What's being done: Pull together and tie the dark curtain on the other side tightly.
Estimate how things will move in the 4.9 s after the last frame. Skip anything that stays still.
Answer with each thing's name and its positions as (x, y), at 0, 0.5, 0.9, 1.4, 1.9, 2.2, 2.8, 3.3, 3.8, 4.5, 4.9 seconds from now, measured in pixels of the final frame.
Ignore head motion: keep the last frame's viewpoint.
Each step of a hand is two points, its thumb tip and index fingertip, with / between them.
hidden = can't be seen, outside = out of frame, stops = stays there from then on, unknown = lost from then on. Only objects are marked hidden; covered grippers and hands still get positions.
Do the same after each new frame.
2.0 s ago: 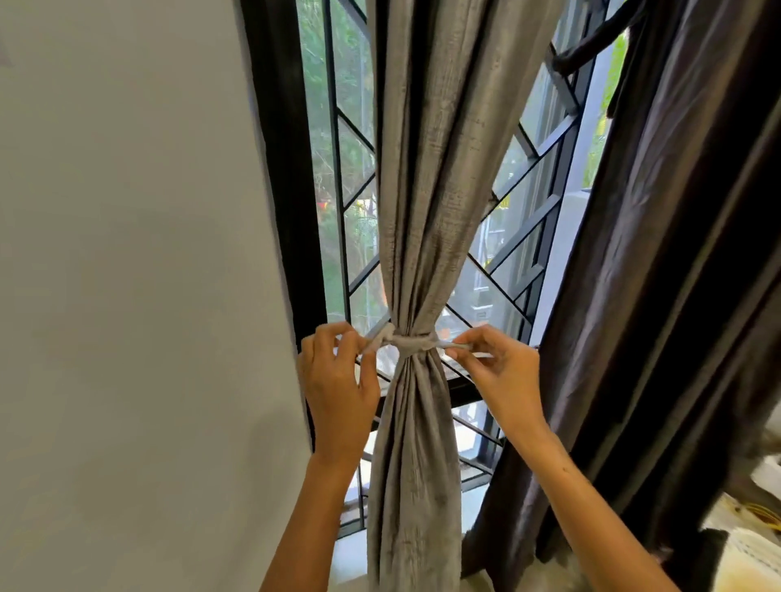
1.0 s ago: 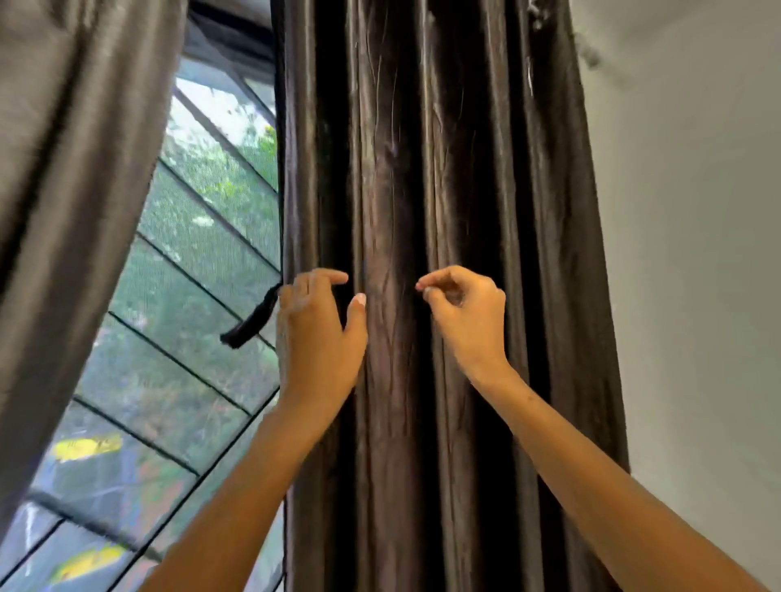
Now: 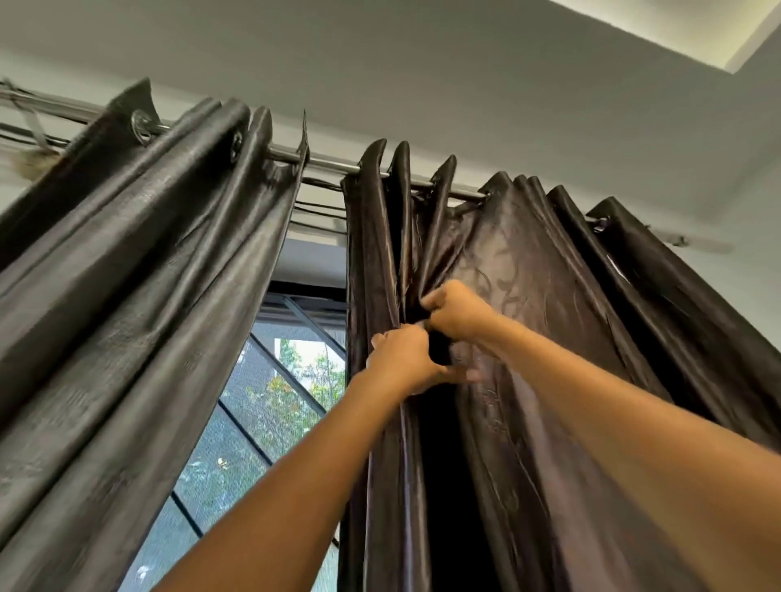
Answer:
dark brown curtain: (439, 427) (477, 391) (420, 369) (442, 318) (503, 360) (477, 416) outside outside (572, 567) (518, 567) (496, 546)
left hand: (479, 370)/(425, 346) (421, 373)/(407, 295) (406, 368)/(392, 313) (421, 325)/(404, 262) (468, 317)/(471, 264) (460, 447)/(452, 359) outside outside outside outside/(357, 584) outside
right hand: (420, 326)/(433, 321) (496, 341)/(538, 299) (424, 302)/(405, 293) (438, 278)/(441, 238) (485, 321)/(460, 304) (486, 481)/(446, 420) outside outside/(516, 564) outside outside/(487, 587) outside/(449, 521)

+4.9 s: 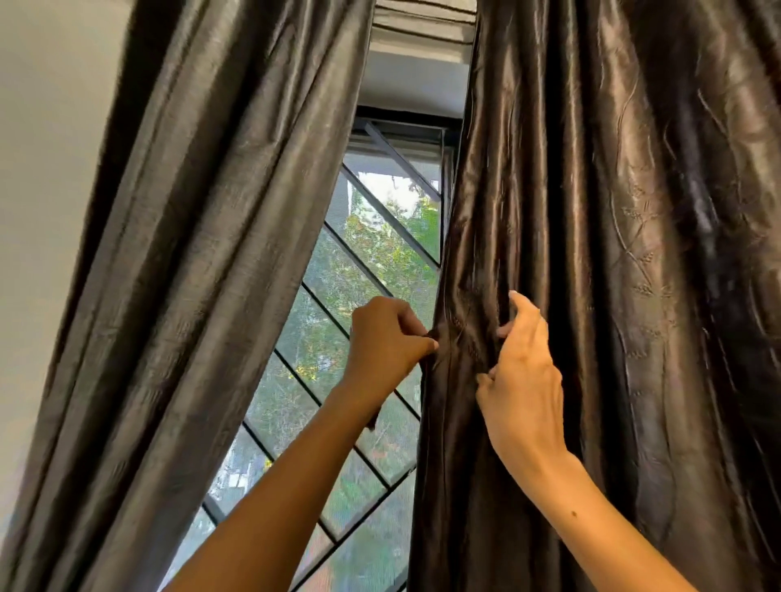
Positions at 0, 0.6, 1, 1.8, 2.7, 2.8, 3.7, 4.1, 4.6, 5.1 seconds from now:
dark brown curtain: (543, 317) (538, 321) (535, 324) (535, 317) (530, 325) (532, 328) (537, 340) (534, 338) (530, 331) (531, 328)
dark fabric tieback strap: (373, 417) (380, 429) (374, 431) (384, 427) hidden hidden (413, 434) (399, 429) (403, 433) (424, 420)
left hand: (436, 344)/(425, 342) (415, 346)/(407, 349) (408, 344)/(404, 346) (424, 343)/(420, 345) (409, 349)/(410, 355) (418, 349)/(415, 357) (429, 340)/(432, 333) (416, 341)/(425, 336) (419, 341)/(423, 332) (458, 340)/(438, 358)
right hand: (495, 372)/(509, 297) (486, 364)/(524, 329) (459, 361)/(521, 342) (455, 372)/(457, 353) (454, 367)/(479, 337) (460, 375)/(463, 342) (475, 368)/(539, 342) (450, 362)/(517, 336) (442, 364)/(446, 339) (441, 385)/(429, 362)

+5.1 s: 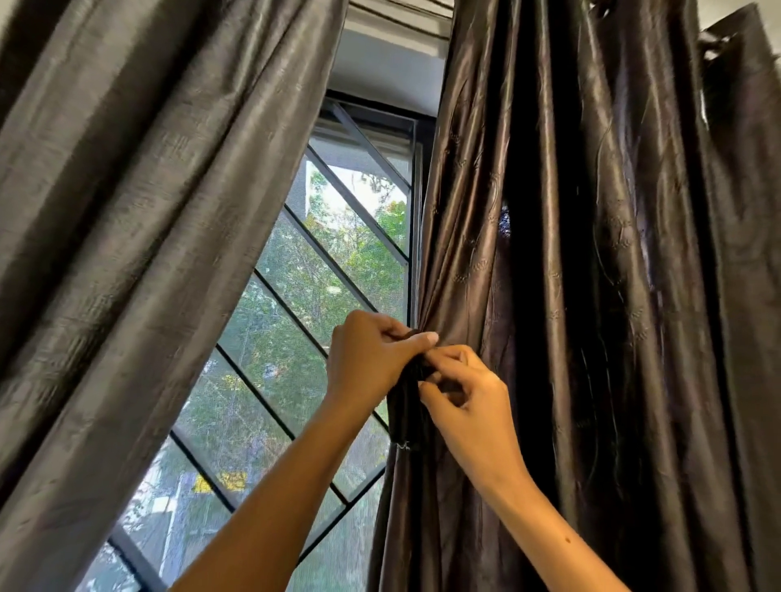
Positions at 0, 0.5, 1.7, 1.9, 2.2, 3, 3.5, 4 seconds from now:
dark brown curtain: (519, 317) (513, 312) (520, 337) (526, 338) (527, 338) (546, 330) (539, 318) (530, 316)
dark fabric tieback strap: (402, 421) (391, 432) (388, 431) (398, 430) (400, 423) (436, 432) (408, 434) hidden
left hand: (438, 331)/(415, 350) (419, 334)/(412, 341) (420, 333)/(412, 338) (427, 329)/(419, 339) (435, 333)/(419, 347) (470, 330)/(457, 366) (441, 338)/(428, 345) (441, 325)/(430, 360)
right hand: (418, 382)/(405, 356) (453, 363)/(472, 339) (449, 350)/(456, 332) (426, 365)/(424, 334) (415, 383)/(417, 366) (475, 395)/(455, 334) (468, 346)/(516, 352) (443, 378)/(436, 332)

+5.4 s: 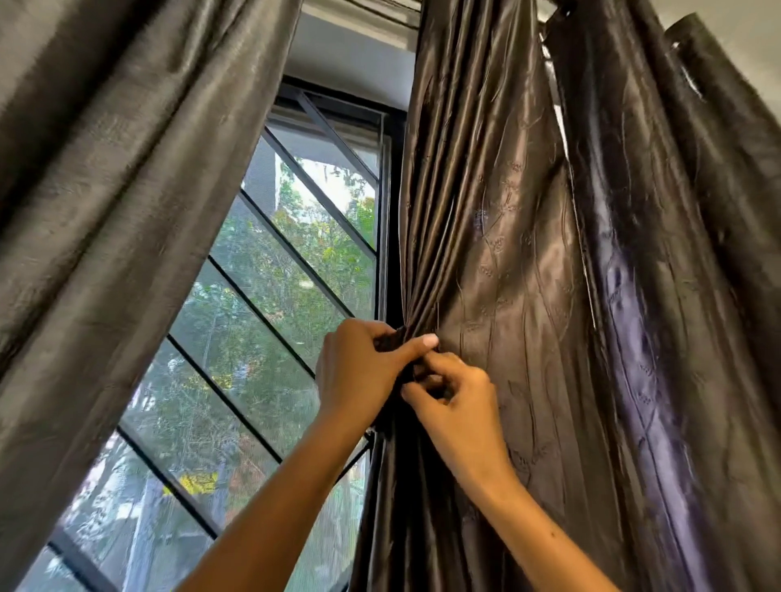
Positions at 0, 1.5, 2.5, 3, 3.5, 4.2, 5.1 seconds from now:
dark brown curtain: (488, 317) (429, 314) (450, 287) (452, 292) (452, 299) (460, 286) (448, 273)
dark fabric tieback strap: hidden hidden hidden hidden (489, 409) (491, 332) (419, 316)
left hand: (431, 329)/(393, 368) (416, 334)/(400, 345) (444, 342)/(433, 360) (442, 348)/(437, 355) (452, 351)/(442, 340) (443, 347)/(446, 329) (422, 317)/(413, 327)
right hand: (403, 384)/(398, 372) (441, 351)/(451, 333) (432, 410)/(427, 373) (432, 415)/(429, 372) (491, 373)/(490, 361) (456, 337)/(475, 317) (418, 359)/(419, 342)

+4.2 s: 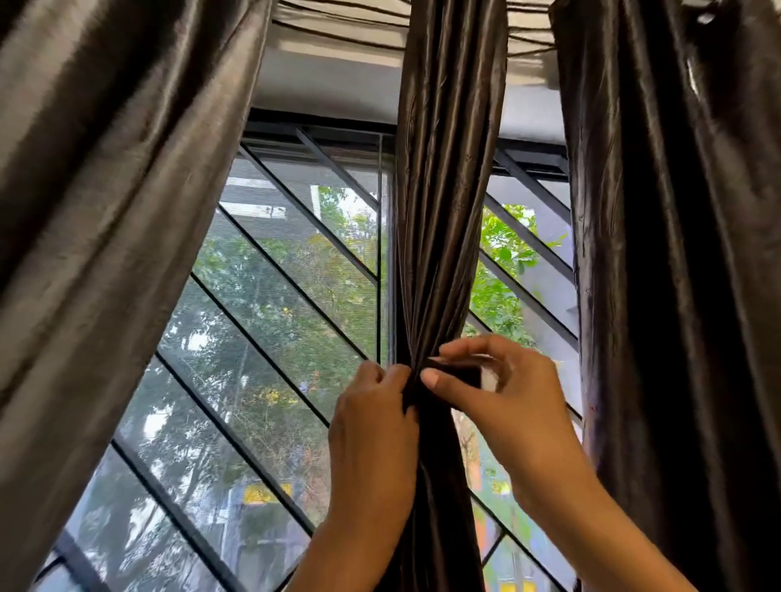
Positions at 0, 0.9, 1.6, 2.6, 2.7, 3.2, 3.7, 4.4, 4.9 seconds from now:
dark brown curtain: (433, 317) (418, 304) (426, 299) (447, 294) (445, 296) (446, 297) (432, 309) (457, 310) (436, 334)
dark fabric tieback strap: (458, 373) (388, 354) (427, 343) (440, 355) (439, 357) (440, 358) (428, 373) (442, 374) (432, 381)
left hand: (417, 387)/(421, 367) (393, 354)/(388, 364) (407, 353)/(407, 350) (424, 352)/(415, 356) (423, 352)/(414, 349) (420, 353)/(410, 347) (412, 357)/(407, 354) (423, 361)/(410, 369) (393, 359)/(386, 366)
right hand: (419, 380)/(437, 357) (384, 403)/(381, 386) (432, 344)/(430, 345) (463, 377)/(453, 326) (465, 379)/(447, 328) (454, 342)/(451, 330) (427, 404)/(419, 380) (464, 382)/(471, 372) (472, 449)/(493, 452)

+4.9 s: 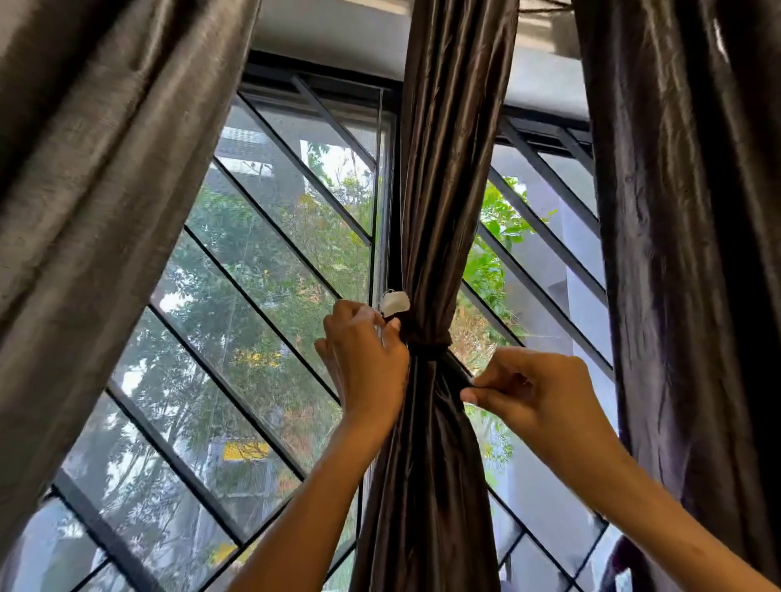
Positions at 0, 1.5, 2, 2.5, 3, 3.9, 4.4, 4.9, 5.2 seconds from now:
dark brown curtain: (431, 293) (494, 211) stops
dark brown curtain: (696, 281) outside outside (740, 197) (657, 175) outside outside (748, 342) (771, 419)
dark fabric tieback strap: (425, 337) (462, 341) stops
left hand: (388, 315)/(381, 322) (751, 233)/(667, 190) (749, 175)/(663, 161) (656, 195)/(637, 185) (601, 213)/(600, 155) (688, 376)/(681, 300) (699, 395)/(658, 323) (669, 414)/(667, 340) (701, 489)/(688, 405)
right hand: (459, 398)/(479, 400) outside (711, 222)/(694, 223) (706, 169)/outside (619, 140)/(600, 125) (715, 335)/(692, 322) (725, 332)/outside (684, 364)/(674, 345) (701, 415)/(691, 425)

